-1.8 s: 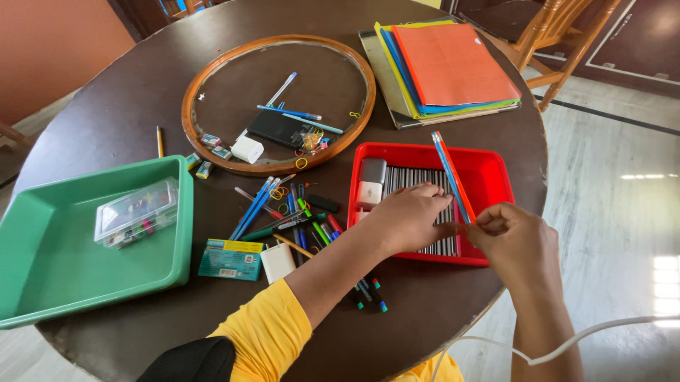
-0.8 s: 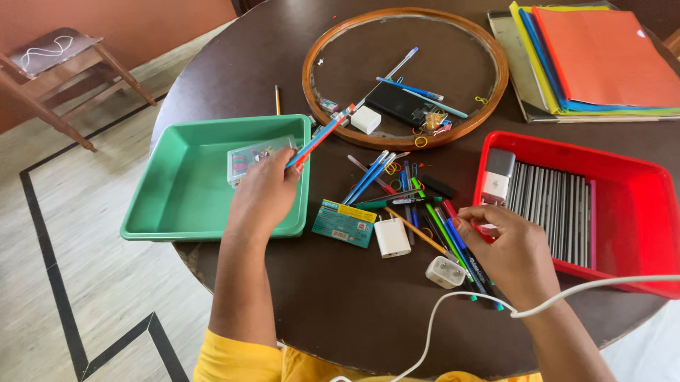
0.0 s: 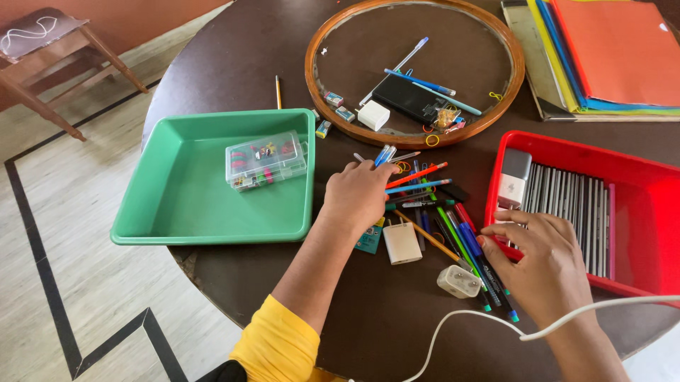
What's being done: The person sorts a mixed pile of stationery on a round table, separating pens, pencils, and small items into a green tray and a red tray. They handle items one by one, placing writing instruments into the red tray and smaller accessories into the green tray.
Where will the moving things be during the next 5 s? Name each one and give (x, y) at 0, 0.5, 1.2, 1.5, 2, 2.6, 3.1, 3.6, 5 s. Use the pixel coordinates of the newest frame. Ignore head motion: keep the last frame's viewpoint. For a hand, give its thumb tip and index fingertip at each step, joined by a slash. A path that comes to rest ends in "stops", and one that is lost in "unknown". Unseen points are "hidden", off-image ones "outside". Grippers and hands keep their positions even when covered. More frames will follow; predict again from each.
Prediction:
blue and orange pencils: (402, 185) (406, 185) (403, 181) (404, 178) (403, 171) (400, 164) (400, 164) (397, 164) (378, 173)
black marker with red cap: (472, 231) (472, 231) (472, 231) (487, 241) (485, 243) (645, 186) (633, 192) (656, 196) (656, 196)
long yellow pencil: (429, 238) (429, 238) (429, 238) (429, 238) (429, 238) (429, 238) (429, 238) (429, 238) (482, 192)
left hand: (379, 195)/(390, 170) (412, 209)/(413, 180) (397, 193)/(407, 172) (397, 192)/(406, 170) (393, 179)/(409, 156) (402, 187)/(410, 176) (404, 187)/(410, 177) (402, 187)/(409, 176) (446, 213)/(457, 190)
right hand: (485, 242)/(490, 230) (512, 258)/(504, 249) (533, 256)/(530, 249) (507, 269)/(512, 264) (494, 271)/(508, 269) (637, 217)/(656, 218) (633, 213)/(660, 221) (580, 191)/(590, 190) (478, 199)/(469, 189)

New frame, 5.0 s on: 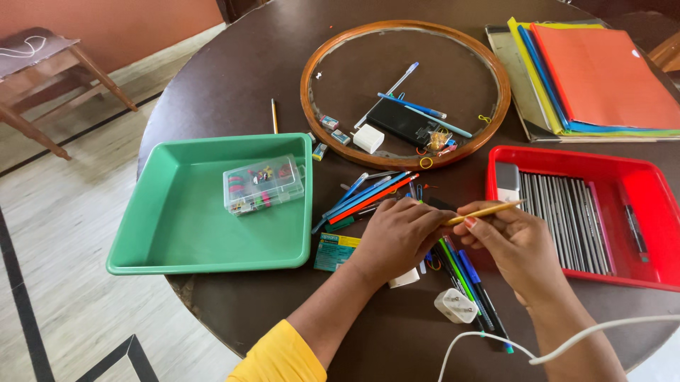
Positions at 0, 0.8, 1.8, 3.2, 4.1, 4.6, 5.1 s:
blue and orange pencils: (370, 197) (370, 197) (370, 197) (370, 197) (370, 197) (370, 197) (384, 189)
long yellow pencil: (478, 214) (478, 220) (641, 207) (608, 222) stops
left hand: (444, 235)/(453, 213) (430, 219)/(444, 205) (426, 204)/(431, 192) (427, 207)/(431, 196) (424, 210)/(429, 197) (409, 199)/(414, 185) (379, 203)/(375, 182)
right hand: (474, 220)/(464, 210) (553, 242)/(552, 228) (656, 242)/(662, 244) (633, 248)/(616, 236) (643, 253)/(616, 232) (591, 209)/(574, 194) (439, 198)/(428, 189)

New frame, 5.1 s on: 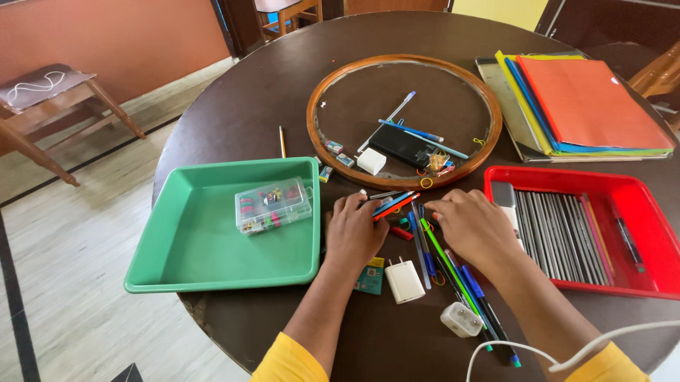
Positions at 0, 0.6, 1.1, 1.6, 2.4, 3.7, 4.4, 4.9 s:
blue and orange pencils: (387, 208) (383, 220) (399, 236) (407, 238) (406, 216) (370, 232) (328, 228) (329, 228)
short grey pencil: (382, 195) (395, 208) (405, 219) (462, 216) (459, 242) (427, 266) stops
left hand: (382, 221)/(378, 202) (388, 231)/(379, 209) (387, 236)/(387, 215) (395, 239)/(409, 225) (388, 224)/(400, 217) (404, 238)/(401, 216) (403, 228)/(397, 203) (401, 233)/(394, 206)
right hand: (438, 215)/(427, 207) (390, 204)/(374, 193) (415, 229)/(422, 226) (465, 214)/(466, 205) (460, 249)/(466, 233) (365, 191)/(369, 181) (280, 164)/(286, 153) (287, 166)/(295, 167)

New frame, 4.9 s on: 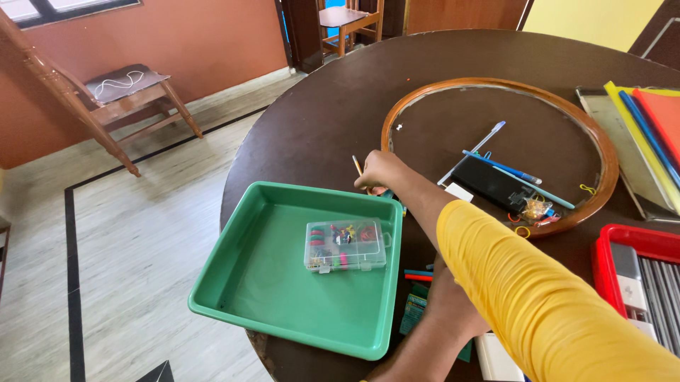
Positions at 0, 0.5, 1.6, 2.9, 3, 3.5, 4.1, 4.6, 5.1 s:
blue and orange pencils: (421, 275) (472, 279) (479, 282) (477, 284) (478, 284) (476, 285) (472, 286) (476, 288) (480, 292)
yellow pencil with black end: (361, 173) (468, 150) outside outside outside outside outside stops
left hand: (507, 292)/(498, 256) (516, 294)/(511, 268) (524, 300)/(517, 272) (522, 302)/(518, 273) (522, 303)/(518, 274) (523, 303)/(517, 274) (511, 295)/(518, 285) (503, 301)/(526, 288) (520, 310)/(526, 287)
right hand: (362, 187)/(371, 189) (464, 157)/(461, 154) outside outside outside outside (602, 323)/(603, 305) (567, 322)/(567, 289) (576, 324)/(569, 299)

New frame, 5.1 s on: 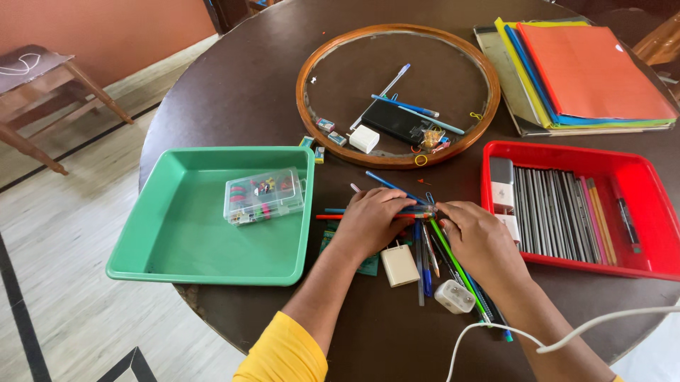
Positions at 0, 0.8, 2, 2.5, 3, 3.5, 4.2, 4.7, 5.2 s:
blue and orange pencils: (376, 213) (383, 201) (401, 206) (407, 210) (413, 199) (412, 202) (415, 207) (368, 224) (305, 275)
green plastic tray: (218, 215) (218, 215) (218, 215) (219, 211) (255, 252) (261, 245) stops
clear plastic box of pins: (263, 196) (263, 196) (263, 196) (263, 196) (263, 196) (263, 196) (286, 197) (285, 199) (279, 199)
left hand: (409, 222)/(412, 203) (411, 216)/(425, 205) (402, 232)/(416, 192) (298, 264)/(277, 263) (382, 270)/(358, 254) (309, 248)/(298, 205) (276, 226)/(278, 205) (278, 214)/(283, 189) (304, 282)/(311, 263)
right hand: (444, 221)/(440, 203) (436, 224)/(436, 207) (439, 235)/(442, 225) (446, 236)/(449, 227) (454, 232)/(458, 222) (454, 232)/(457, 224) (454, 235)/(456, 225) (420, 241)/(423, 227) (351, 251)/(347, 242)

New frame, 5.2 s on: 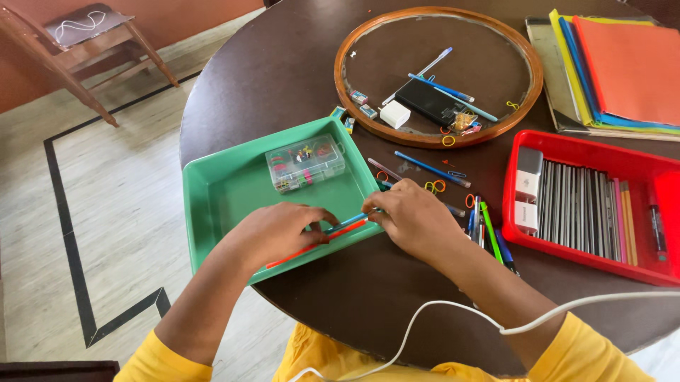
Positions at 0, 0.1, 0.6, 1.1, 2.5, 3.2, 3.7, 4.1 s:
green pencils: (492, 236) (492, 236) (492, 236) (492, 236) (517, 221) (336, 200) (323, 225) (320, 241)
left hand: (323, 242)/(331, 226) (310, 244)/(327, 231) (309, 240)/(334, 237) (352, 223)/(356, 209) (505, 221)/(528, 225) (323, 209)/(324, 200) (306, 234)/(315, 223) (317, 232)/(329, 221)
right hand: (371, 220)/(368, 211) (373, 219)/(367, 213) (441, 212)/(438, 196) (516, 203)/(519, 188) (500, 248)/(516, 245) (498, 226)/(508, 215) (532, 254)/(540, 245) (534, 260)/(543, 254)

